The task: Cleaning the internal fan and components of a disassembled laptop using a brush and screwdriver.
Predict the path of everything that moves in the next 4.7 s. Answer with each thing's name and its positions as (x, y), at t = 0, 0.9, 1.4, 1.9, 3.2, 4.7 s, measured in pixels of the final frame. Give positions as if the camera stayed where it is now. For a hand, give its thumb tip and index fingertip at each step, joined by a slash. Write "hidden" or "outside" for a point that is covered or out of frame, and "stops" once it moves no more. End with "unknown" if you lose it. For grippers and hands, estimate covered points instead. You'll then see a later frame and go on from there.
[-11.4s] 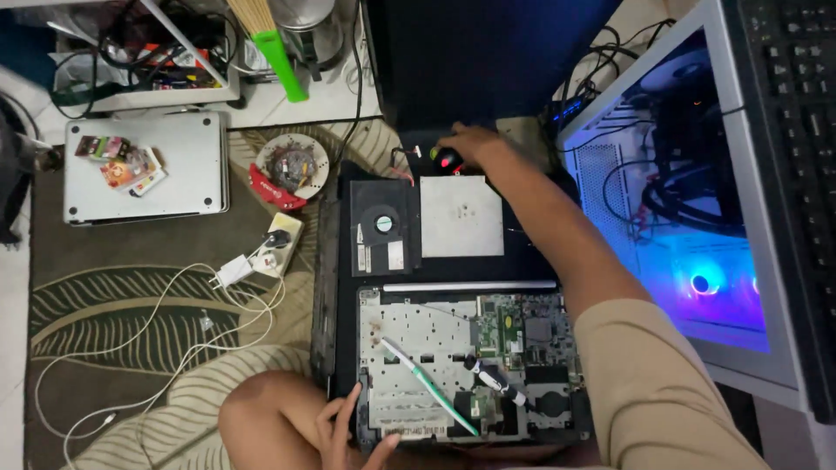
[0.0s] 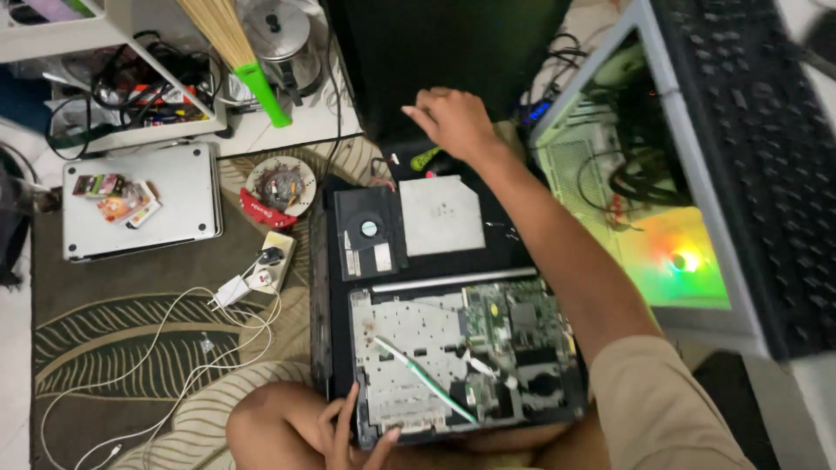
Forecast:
green and white toothbrush: (423, 377) (423, 377) (423, 377) (412, 372) (445, 455) (456, 457)
thin black plastic bracket: (364, 411) (364, 411) (364, 411) (364, 411) (337, 374) (382, 454)
left hand: (395, 432)/(358, 395) outside unknown
right hand: (410, 114)/(428, 120) (499, 407)/(497, 399) (462, 385)/(467, 367) (429, 383)/(446, 373) (469, 469)/(463, 446) (486, 459)/(471, 425)

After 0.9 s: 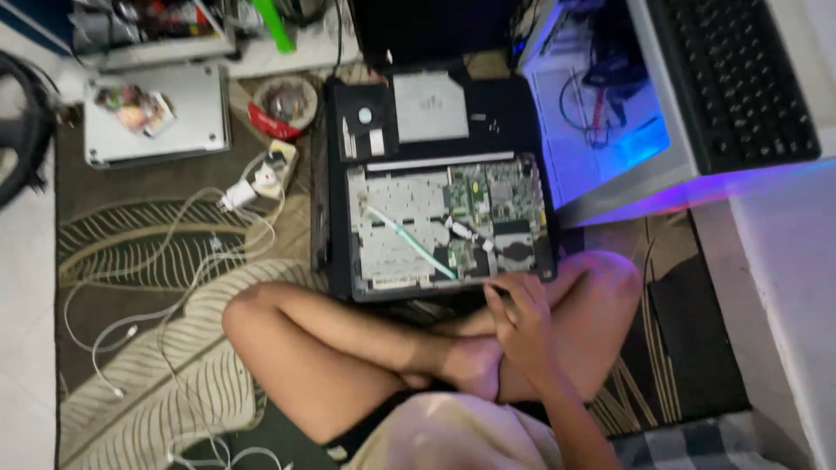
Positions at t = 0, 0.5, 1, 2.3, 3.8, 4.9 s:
green and white toothbrush: (410, 240) (410, 240) (405, 248) (433, 337) (441, 318) (486, 245)
thin black plastic bracket: (357, 258) (357, 258) (357, 258) (337, 262) (375, 311) (433, 320)
right hand: (485, 292)/(484, 284) (452, 271)/(456, 254) (422, 273)/(437, 265) (457, 361)/(452, 344) (471, 340)/(458, 306) (481, 280)/(482, 267)

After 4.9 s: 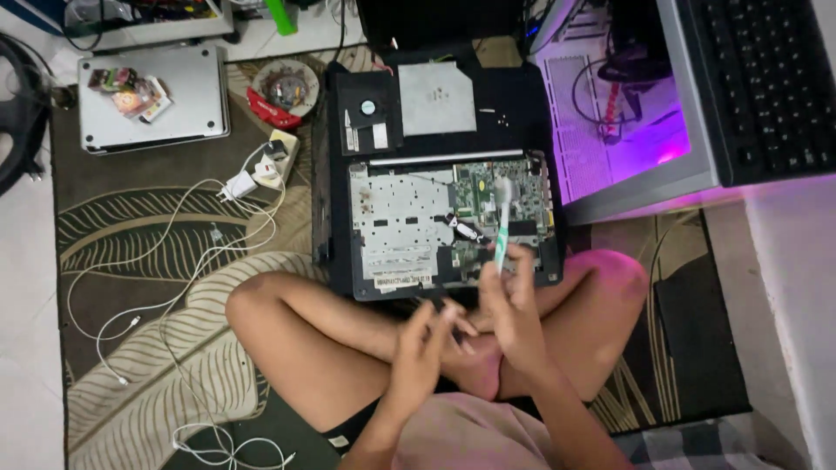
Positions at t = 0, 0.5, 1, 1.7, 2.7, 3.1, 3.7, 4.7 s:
green and white toothbrush: (502, 240) (466, 293) (479, 279) (464, 289) (494, 255) (455, 292) (438, 310) (550, 329)
thin black plastic bracket: (447, 313) (438, 275) (432, 265) (412, 244) (431, 254) (435, 265) (385, 244) (285, 108)
left hand: (447, 312)/(458, 308) (430, 294)/(431, 262) (422, 288)/(424, 256) (402, 261)/(416, 233) (417, 287)/(412, 251) (410, 288)/(413, 260) (375, 276)/(382, 245) (265, 149)/(275, 112)
right hand: (495, 275)/(496, 262) (489, 311)/(476, 278) (496, 300)/(491, 269) (475, 312)/(461, 285) (505, 276)/(493, 244) (476, 308)/(455, 280) (461, 324)/(440, 304) (554, 352)/(551, 327)

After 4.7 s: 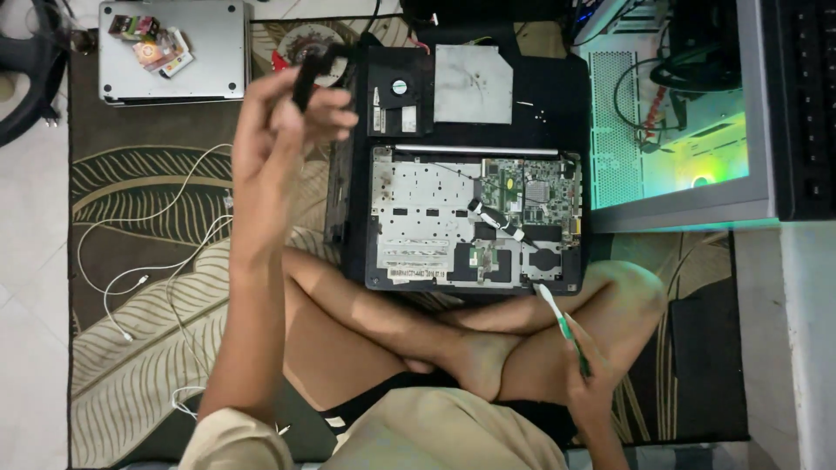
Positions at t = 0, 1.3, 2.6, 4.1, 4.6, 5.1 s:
green and white toothbrush: (564, 326) (614, 279) (513, 302) (484, 303) (527, 291) (529, 300)
thin black plastic bracket: (313, 68) (373, 124) stops
wide black plastic bracket: (571, 266) (571, 266) (462, 268) (454, 248) (465, 268) (488, 330)
left hand: (291, 114)/(304, 73) (400, 150)/(404, 131) (439, 291)/(457, 280) (430, 276)/(445, 264) (435, 284)/(459, 282) (467, 336)/(481, 346)
right hand: (566, 350)/(565, 324) (574, 280)/(607, 273) (520, 323)/(522, 305) (505, 316)/(499, 301) (534, 297)/(538, 286) (512, 317)/(503, 305)

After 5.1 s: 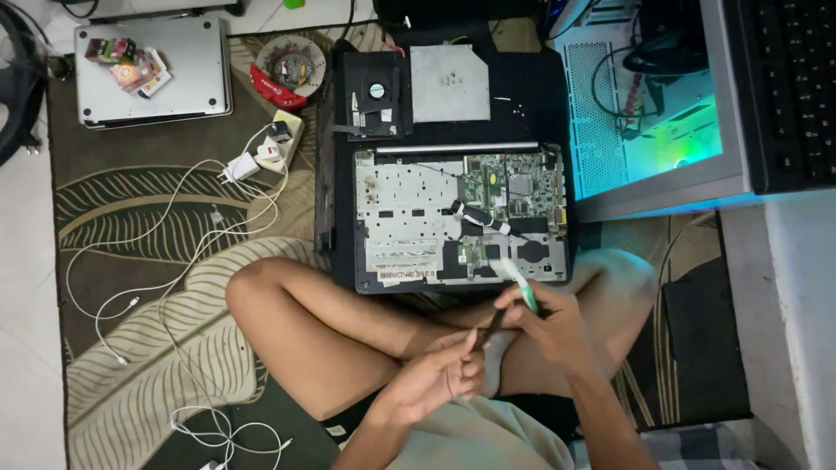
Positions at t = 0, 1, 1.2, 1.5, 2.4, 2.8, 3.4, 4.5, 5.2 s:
green and white toothbrush: (528, 296) (494, 285) (507, 284) (480, 306) (498, 279) (509, 284) (499, 276) (491, 279) (511, 280)
wide black plastic bracket: (490, 329) (447, 261) (435, 250) (445, 234) (452, 260) (445, 259) (455, 265) (412, 266) (436, 261)
left hand: (468, 336)/(483, 345) (439, 296)/(459, 296) (425, 280)/(445, 262) (435, 274)/(460, 248) (430, 287)/(452, 263) (430, 290)/(444, 265) (434, 292)/(441, 261) (418, 268)/(445, 260) (426, 282)/(422, 259)
right hand: (512, 314)/(503, 303) (504, 315)/(495, 283) (514, 315)/(511, 292) (493, 326)/(483, 297) (514, 300)/(509, 272) (514, 303)/(509, 272) (511, 312)/(499, 278) (499, 295)/(493, 274) (517, 300)/(506, 276)

